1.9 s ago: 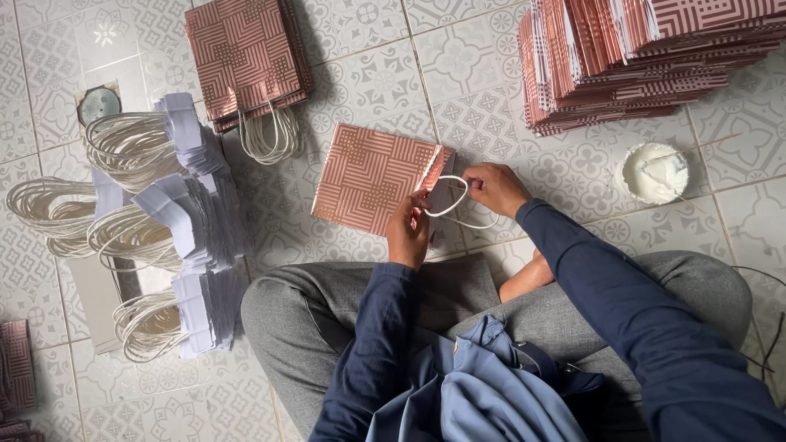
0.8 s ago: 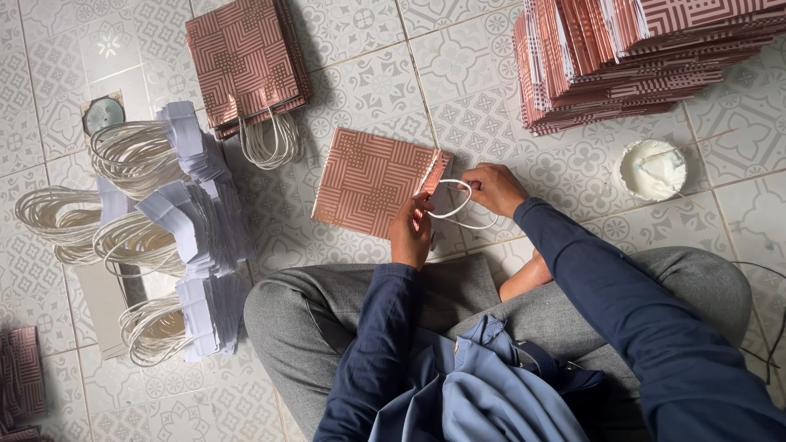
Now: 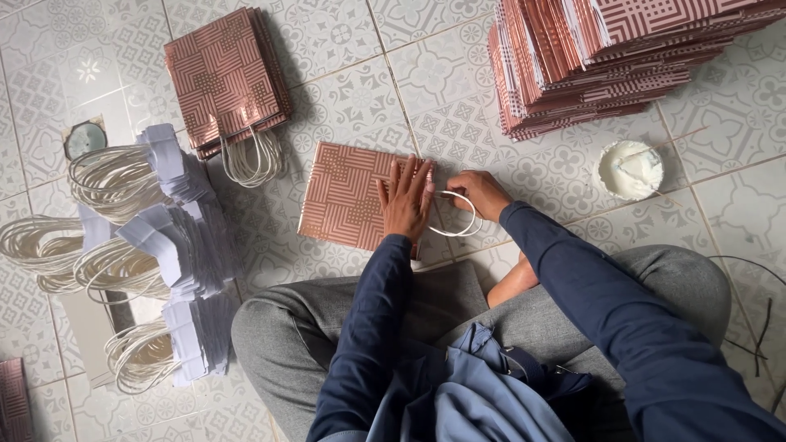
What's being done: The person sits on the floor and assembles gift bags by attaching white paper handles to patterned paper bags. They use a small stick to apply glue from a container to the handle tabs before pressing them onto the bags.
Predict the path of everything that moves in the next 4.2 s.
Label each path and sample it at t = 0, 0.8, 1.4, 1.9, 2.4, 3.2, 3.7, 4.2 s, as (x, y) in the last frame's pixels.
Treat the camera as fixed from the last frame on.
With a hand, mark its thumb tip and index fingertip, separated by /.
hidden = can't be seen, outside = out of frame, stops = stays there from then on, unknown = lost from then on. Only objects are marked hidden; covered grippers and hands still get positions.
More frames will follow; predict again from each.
copper patterned gift bag with white handles: (365, 199) (361, 196) (361, 196) (361, 196) (361, 196) (371, 199) (394, 181) (231, 58)
left hand: (431, 185)/(430, 162) (438, 190)/(432, 163) (430, 200)/(425, 168) (429, 204)/(422, 167) (429, 207)/(424, 167) (368, 203)/(339, 194) (396, 232)/(360, 220) (230, 119)/(180, 86)
right hand: (453, 200)/(449, 196) (461, 192)/(453, 195) (389, 206)/(381, 172) (393, 209)/(381, 176) (392, 210)/(381, 177) (428, 159)/(413, 145) (449, 156)/(438, 141) (301, 65)/(293, 44)

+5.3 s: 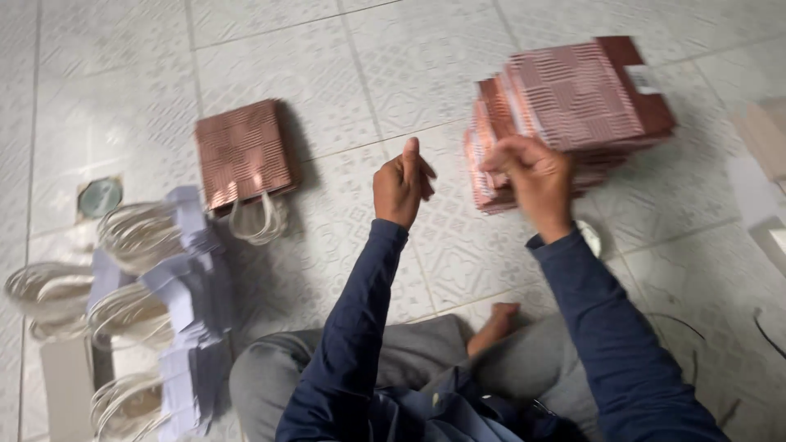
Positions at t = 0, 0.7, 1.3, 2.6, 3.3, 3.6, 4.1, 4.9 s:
pink patterned paper bag with barcode: (589, 93) (596, 95) (581, 56) (368, 270) stops
left hand: (411, 140)/(435, 179) (537, 140)/(528, 125) (482, 106)/(452, 79) (352, 278)/(319, 270) (129, 428)/(110, 427) (120, 437)/(112, 439) (112, 440)/outside (124, 434)/(111, 429)
right hand: (491, 151)/(492, 151) (676, 107)/(682, 100) (664, 48)/outside (416, 242)/(418, 222) (200, 392)/(204, 367) (199, 396)/(199, 365) (201, 395)/(204, 359) (195, 404)/(191, 365)

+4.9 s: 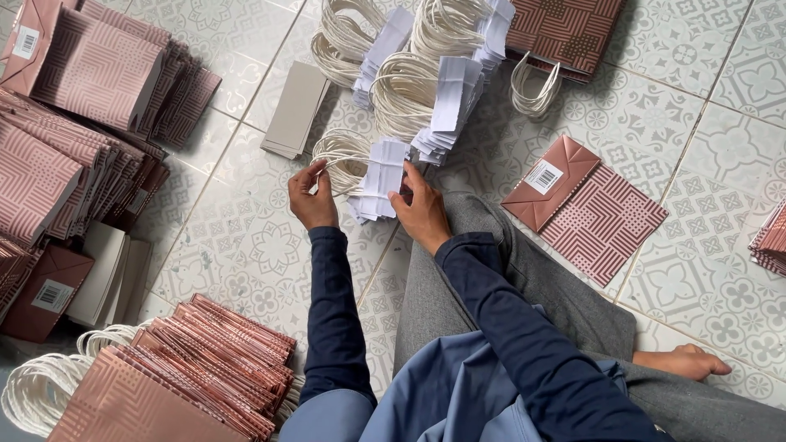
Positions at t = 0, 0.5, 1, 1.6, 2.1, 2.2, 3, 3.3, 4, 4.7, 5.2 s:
white paper handle with tab: (366, 172) (365, 168) (372, 169) (416, 157) (741, 290) (750, 302) (720, 304) (715, 305) (728, 307) (716, 308) (710, 305)
left hand: (323, 173)/(321, 162) (321, 173)/(318, 163) (321, 162)/(319, 155) (347, 150)/(344, 138) (663, 264)/(670, 253) (675, 276)/(686, 264) (697, 325)/(731, 286) (690, 326)/(724, 284) (704, 331)/(734, 289) (691, 330)/(728, 291) (683, 324)/(720, 288)
right hand: (392, 195)/(405, 163) (391, 197)/(397, 159) (397, 182)/(412, 152) (450, 163)/(458, 133) outside outside outside outside outside outside outside

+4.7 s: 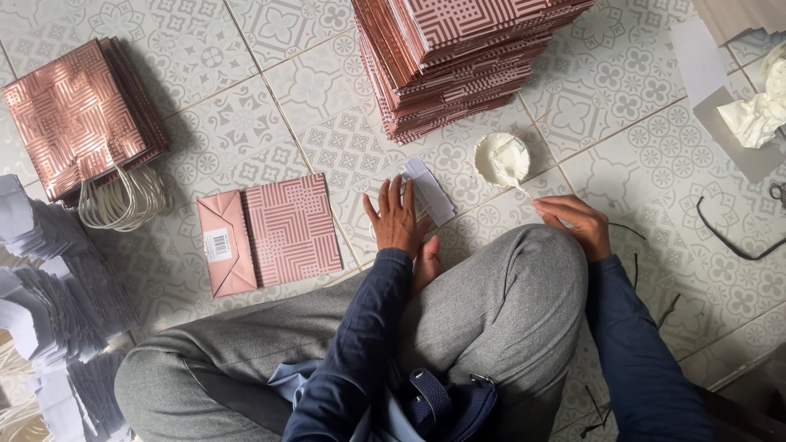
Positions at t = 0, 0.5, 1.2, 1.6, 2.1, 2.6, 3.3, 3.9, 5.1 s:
white paper handle with tab: (419, 196) (417, 195) (417, 188) (415, 189) (419, 189) (421, 191) (421, 190) (422, 191) (339, 151)
thin glue stick: (526, 192) (540, 190) (542, 189) (534, 192) (548, 174) (446, 171) (446, 173) (457, 199) (448, 138)
left hand: (427, 223)/(409, 180) (423, 222)/(406, 181) (425, 213)/(406, 176) (425, 212)/(405, 177) (427, 210)/(405, 172) (429, 217)/(407, 173) (428, 216)/(410, 172) (428, 215)/(407, 171) (366, 167)/(347, 150)
right hand: (540, 211)/(534, 204) (552, 201)/(547, 196) (557, 201)/(558, 193) (555, 205)/(556, 196) (569, 181)/(570, 174) (464, 169)/(454, 169) (460, 172)/(447, 171) (466, 192)/(452, 196) (470, 139)/(467, 135)

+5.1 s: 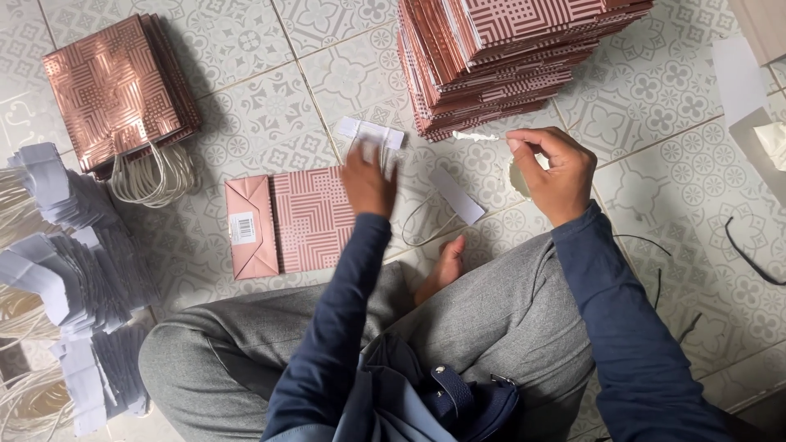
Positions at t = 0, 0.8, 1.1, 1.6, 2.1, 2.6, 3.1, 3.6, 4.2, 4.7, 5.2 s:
pink patterned paper bag with barcode: (292, 222) (292, 222) (292, 222) (292, 222) (292, 222) (292, 222) (292, 222) (292, 222) (292, 222) (293, 222) (277, 214)
second white paper handle with tab: (443, 205) (455, 199) (456, 198) (455, 197) (454, 197) (457, 198) (460, 197) (459, 198) (463, 219) (362, 214) (324, 233)
thin glue stick: (491, 138) (483, 165) (478, 185) (474, 179) (481, 197) (566, 182) (554, 191) stops
left hand: (396, 162)/(378, 143) (452, 218)/(443, 183) (448, 213)/(443, 188) (454, 215)/(445, 187) (454, 216)/(445, 185) (455, 216)/(444, 186) (453, 216)/(443, 185) (454, 221)/(442, 184) (471, 225)/(449, 182) (370, 228)/(322, 202) (331, 219)/(317, 223)
right hand: (513, 140)/(511, 136) (494, 160)/(485, 157) (481, 180)/(481, 189) (476, 165)/(476, 173) (485, 189)/(480, 194) (583, 189)/(578, 179) (572, 210)/(563, 194) (566, 209)/(566, 179) (490, 200)/(483, 183) (390, 181)/(378, 172) (375, 204)/(372, 191)

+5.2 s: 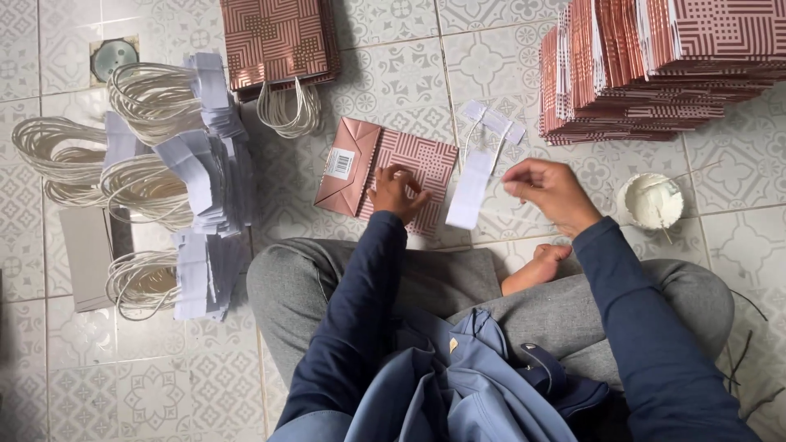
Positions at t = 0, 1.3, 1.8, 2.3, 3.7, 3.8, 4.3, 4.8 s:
second white paper handle with tab: (488, 193) (462, 207) (451, 198) (447, 205) stops
left hand: (430, 195)/(416, 195) (419, 200)/(416, 199) (422, 200)/(419, 199) (425, 205)/(426, 202) (428, 213)/(425, 205) (426, 214)/(426, 193) (427, 217)/(436, 189) (431, 217)/(437, 190)
right hand: (502, 186)/(503, 174) (474, 203)/(471, 195) (461, 185)/(459, 184) (457, 191)/(456, 192) stops

